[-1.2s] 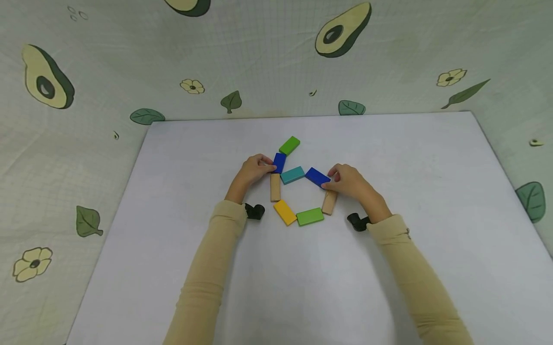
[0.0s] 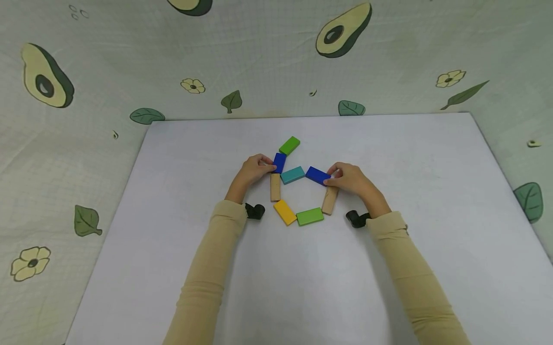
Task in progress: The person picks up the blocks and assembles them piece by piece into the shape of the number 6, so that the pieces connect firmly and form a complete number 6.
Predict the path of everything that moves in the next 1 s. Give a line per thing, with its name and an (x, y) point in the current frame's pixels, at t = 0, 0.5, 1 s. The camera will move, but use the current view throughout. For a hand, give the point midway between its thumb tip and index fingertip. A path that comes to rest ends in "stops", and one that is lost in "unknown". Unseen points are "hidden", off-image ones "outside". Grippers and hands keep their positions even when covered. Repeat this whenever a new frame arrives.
right hand: (330, 178) (337, 183) (340, 189)

